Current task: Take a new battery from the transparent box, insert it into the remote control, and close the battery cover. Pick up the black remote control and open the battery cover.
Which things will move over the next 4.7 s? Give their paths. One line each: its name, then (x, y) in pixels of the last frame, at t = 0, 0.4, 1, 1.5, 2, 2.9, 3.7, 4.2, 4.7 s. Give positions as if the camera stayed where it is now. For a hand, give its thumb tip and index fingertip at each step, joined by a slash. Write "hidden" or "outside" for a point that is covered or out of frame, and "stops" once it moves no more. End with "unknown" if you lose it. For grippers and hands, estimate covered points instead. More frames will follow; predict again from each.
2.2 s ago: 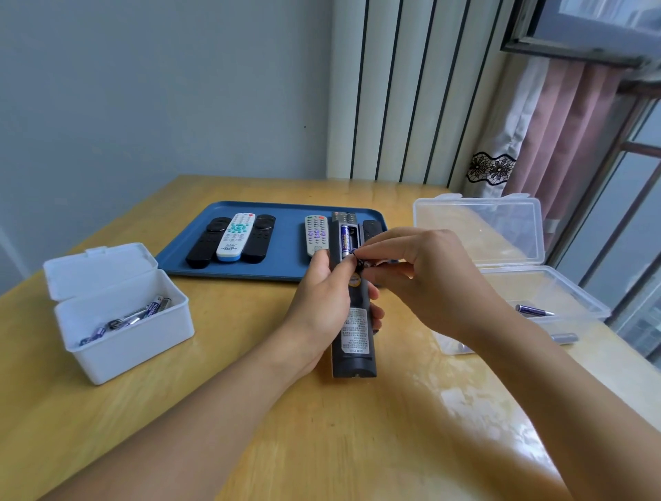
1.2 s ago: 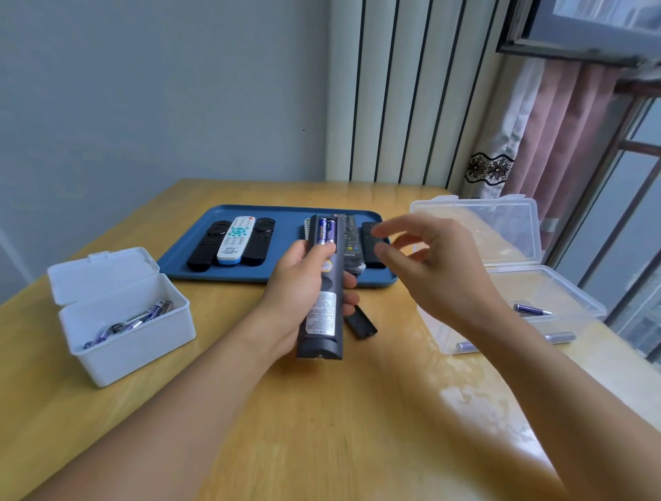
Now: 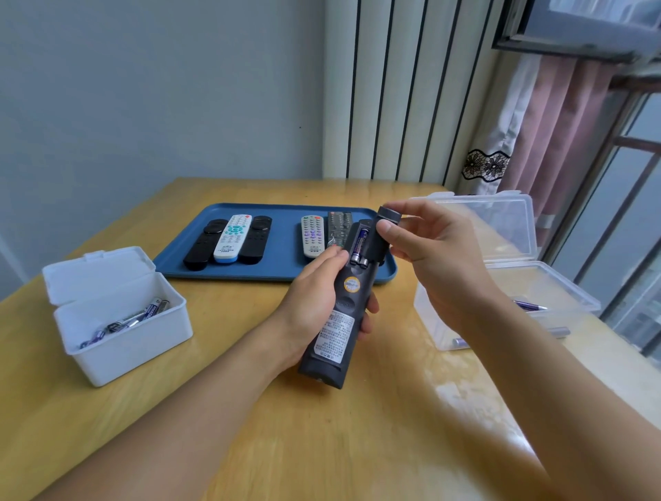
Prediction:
large remote with white face and dark back: (346, 302) (351, 305) (346, 304) (337, 300) (310, 189) (271, 232) (280, 235) stops
small dark battery cover: (383, 229) (384, 228) (367, 246) (359, 244) hidden hidden hidden hidden hidden
purple battery: (362, 245) (370, 260) hidden hidden hidden hidden hidden hidden hidden
slim black remote: (255, 239) (255, 239) (255, 239) (255, 239) (255, 239) (255, 239) (258, 224) (334, 251) (321, 276)
long curved black battery cover: hidden hidden hidden hidden hidden hidden hidden (348, 244) (329, 244)
left hand: (350, 251)/(370, 268) (355, 253)/(373, 271) (355, 251)/(368, 269) (348, 242)/(360, 263) (236, 201)/(238, 190) (248, 261)/(212, 244) (234, 259)/(220, 238) (301, 221)/(314, 211) (324, 248)/(341, 252)
right hand: (379, 224)/(384, 209) (390, 217)/(386, 208) (363, 238)/(368, 229) (359, 236)/(366, 232) (312, 204)/(314, 187) (249, 253)/(253, 212) (244, 258)/(245, 197) (361, 215)/(278, 243) (343, 242)/(347, 241)

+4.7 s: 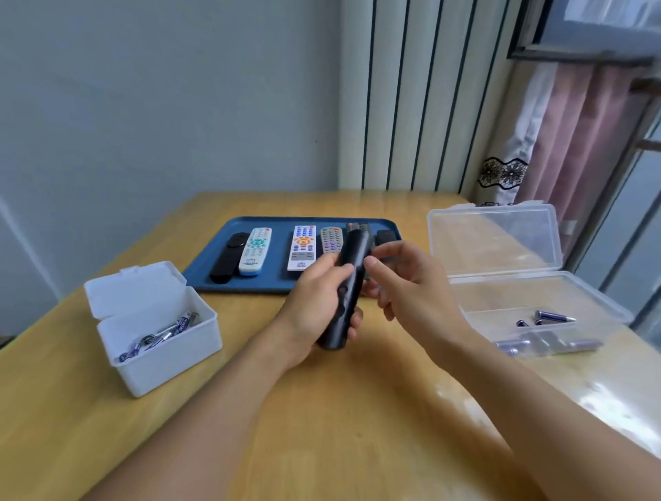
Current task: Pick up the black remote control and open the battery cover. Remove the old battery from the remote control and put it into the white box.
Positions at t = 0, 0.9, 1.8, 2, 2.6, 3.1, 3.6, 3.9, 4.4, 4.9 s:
slim black remote: (346, 289) (341, 276) (349, 270) (356, 277) (354, 278) (357, 269) (359, 273) (359, 277) (354, 277) (302, 328)
long curved black battery cover: (354, 258) (379, 252) (357, 359) stops
purple battery: hidden (355, 254) (367, 247) (375, 260) (374, 259) (372, 252) (375, 258) (374, 263) (368, 261) (158, 311)
purple battery: hidden (347, 252) (362, 245) (368, 257) (367, 256) (366, 249) (369, 256) (366, 262) (361, 260) (361, 265)
left hand: (348, 262)/(365, 265) (374, 277)/(359, 274) (362, 257)/(357, 272) (375, 273)/(364, 279) (366, 264)/(359, 283) (366, 259)/(358, 277) (375, 272)/(363, 276) (375, 267)/(362, 284) (368, 269)/(358, 282) (285, 305)/(295, 293)
right hand: (367, 256)/(371, 254) (398, 236)/(397, 238) (380, 243)/(376, 235) (391, 245)/(378, 240) (391, 250)/(378, 243) (388, 250)/(372, 237) (391, 244)/(376, 241) (380, 243)/(383, 252) (380, 247)/(381, 245) (165, 289)/(176, 289)

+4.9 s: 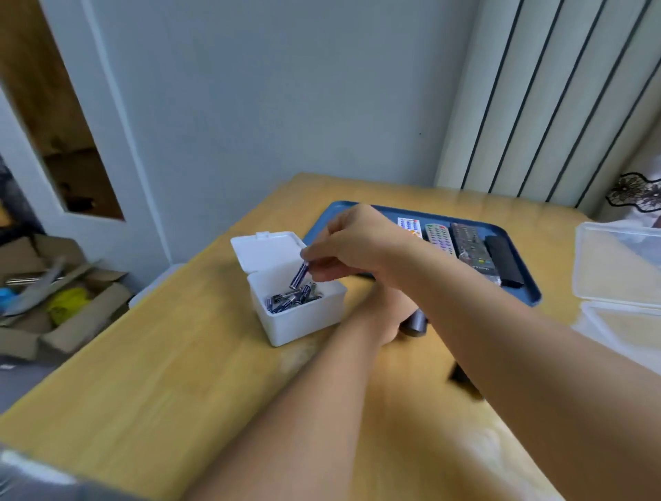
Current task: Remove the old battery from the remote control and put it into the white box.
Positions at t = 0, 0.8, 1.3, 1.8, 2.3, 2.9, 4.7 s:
slim black remote: (413, 318) (456, 302) (455, 301) (457, 302) (462, 298) (462, 295) (430, 317)
purple battery: (497, 268) (494, 277) (487, 280) (489, 284) (490, 273) (485, 275) (285, 296)
left hand: (401, 292)/(407, 283) (469, 270)/(490, 291) (469, 273)/(483, 295) (469, 274)/(480, 299) (468, 267)/(478, 297) (468, 264)/(481, 291) (424, 299)/(441, 302)
right hand: (307, 257)/(317, 258) (487, 285)/(491, 269) (479, 287)/(490, 277) (480, 288)/(490, 289) (480, 286)/(486, 270) (483, 281)/(479, 270) (349, 238)/(344, 237)

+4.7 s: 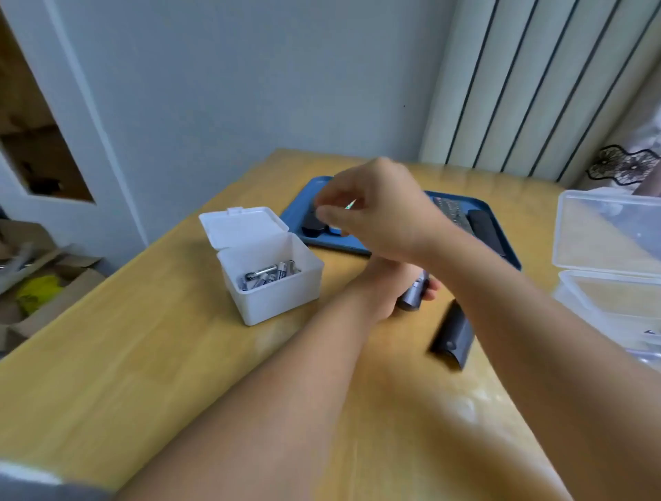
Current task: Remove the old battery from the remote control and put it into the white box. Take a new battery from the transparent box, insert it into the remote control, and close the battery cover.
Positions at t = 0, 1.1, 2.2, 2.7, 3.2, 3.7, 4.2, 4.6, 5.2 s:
slim black remote: (413, 291) (479, 289) (471, 270) (453, 250) (461, 269) (473, 275) (481, 273) stops
purple battery: hidden hidden (541, 242) (492, 233) (487, 239) (496, 242) (499, 238) (502, 238) (502, 234)
purple battery: hidden hidden (555, 240) (503, 235) (489, 261) (502, 271) (516, 266) stops
left hand: (408, 273)/(424, 276) (500, 265)/(506, 279) (496, 250)/(496, 259) (490, 255)/(480, 236) (490, 271)/(490, 257) (504, 281)/(506, 264) (513, 279)/(512, 266) (516, 277)/(515, 262) (516, 276)/(516, 255)
right hand: (328, 210)/(323, 209) outside (549, 243)/(535, 245) (491, 240)/(492, 229) (492, 235)/(505, 233) (510, 228)/(523, 226) (514, 219)/(512, 213) (517, 218)/(521, 214) (526, 212)/(521, 211)

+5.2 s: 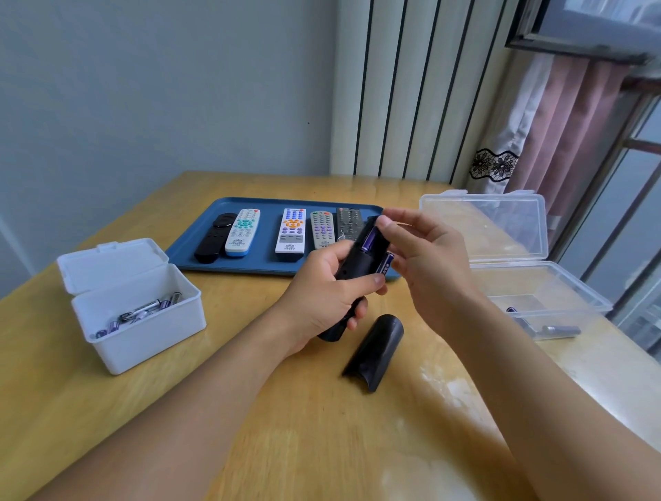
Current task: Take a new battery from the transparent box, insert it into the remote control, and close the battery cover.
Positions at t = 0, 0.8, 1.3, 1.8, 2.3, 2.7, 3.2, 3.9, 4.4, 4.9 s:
slim black remote: (355, 277) (337, 260) (355, 261) (358, 277) (353, 278) (326, 288) (323, 284) (346, 281) (352, 281) (357, 265)
long curved black battery cover: (374, 352) (374, 352) (374, 352) (374, 352) (374, 352) (374, 352) (366, 291) (367, 245) (374, 246) (385, 235)
purple battery: (369, 240) (342, 218) (366, 232) (369, 234) (363, 235) (334, 244) (329, 244) hidden hidden hidden
purple battery: (384, 264) (375, 244) (374, 244) (376, 242) (369, 240) (343, 247) (337, 246) hidden hidden hidden
left hand: (382, 277)/(382, 258) (371, 257)/(364, 241) (377, 256)/(372, 253) (377, 252)/(378, 266) (370, 247)/(376, 265) (341, 259)/(348, 275) (335, 253)/(338, 272) (348, 247)/(383, 257) (354, 249)/(389, 257) (374, 261)/(383, 254)
right hand: (382, 218)/(382, 218) (381, 235)/(376, 228) (373, 233)/(384, 220) (374, 231)/(376, 247) (375, 224)/(374, 246) (342, 329)/(359, 289) (345, 330)/(354, 271) (348, 289)/(379, 197) (356, 286)/(379, 200) (390, 243)/(396, 204)

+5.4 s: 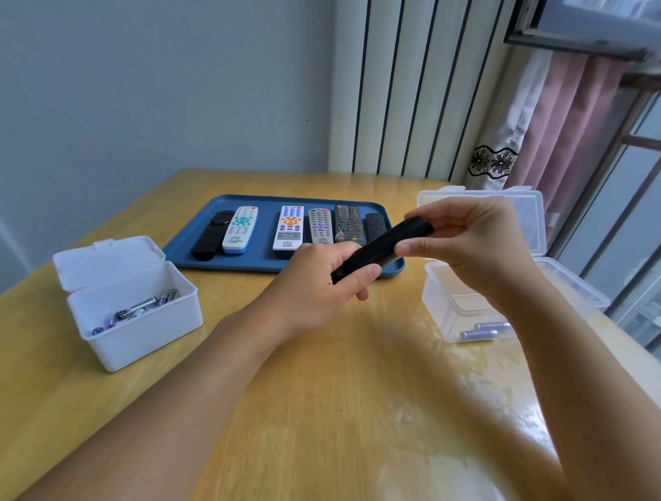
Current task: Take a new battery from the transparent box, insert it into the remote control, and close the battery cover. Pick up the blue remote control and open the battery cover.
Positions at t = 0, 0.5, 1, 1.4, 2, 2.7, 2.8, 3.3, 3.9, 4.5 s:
slim black remote: (353, 270) (357, 264) (360, 267) (356, 267) (352, 266) (256, 192) (250, 200) (246, 223) (244, 229) (244, 229)
long curved black battery cover: (390, 243) (387, 238) (377, 246) (370, 244) (371, 244) hidden hidden hidden hidden hidden
blue and white remote with teal buttons: (240, 229) (240, 229) (240, 229) (240, 229) (240, 229) (240, 229) (240, 229) (240, 229) (240, 225) (243, 179)
left hand: (374, 268)/(368, 286) (376, 260)/(376, 271) (382, 290)/(380, 270) (352, 252)/(366, 268) (364, 268)/(373, 263) (267, 227)/(242, 198) (257, 241)/(234, 210) (244, 260)/(214, 233) (245, 259)/(223, 233) (244, 250)/(203, 223)
right hand: (401, 253)/(408, 220) (399, 238)/(403, 204) (382, 239)/(386, 208) (386, 232)/(377, 209) (400, 217)/(390, 237) (281, 229)/(284, 209) (271, 232)/(276, 226) (261, 251)/(269, 253) (240, 254)/(238, 192) (227, 197)/(239, 170)

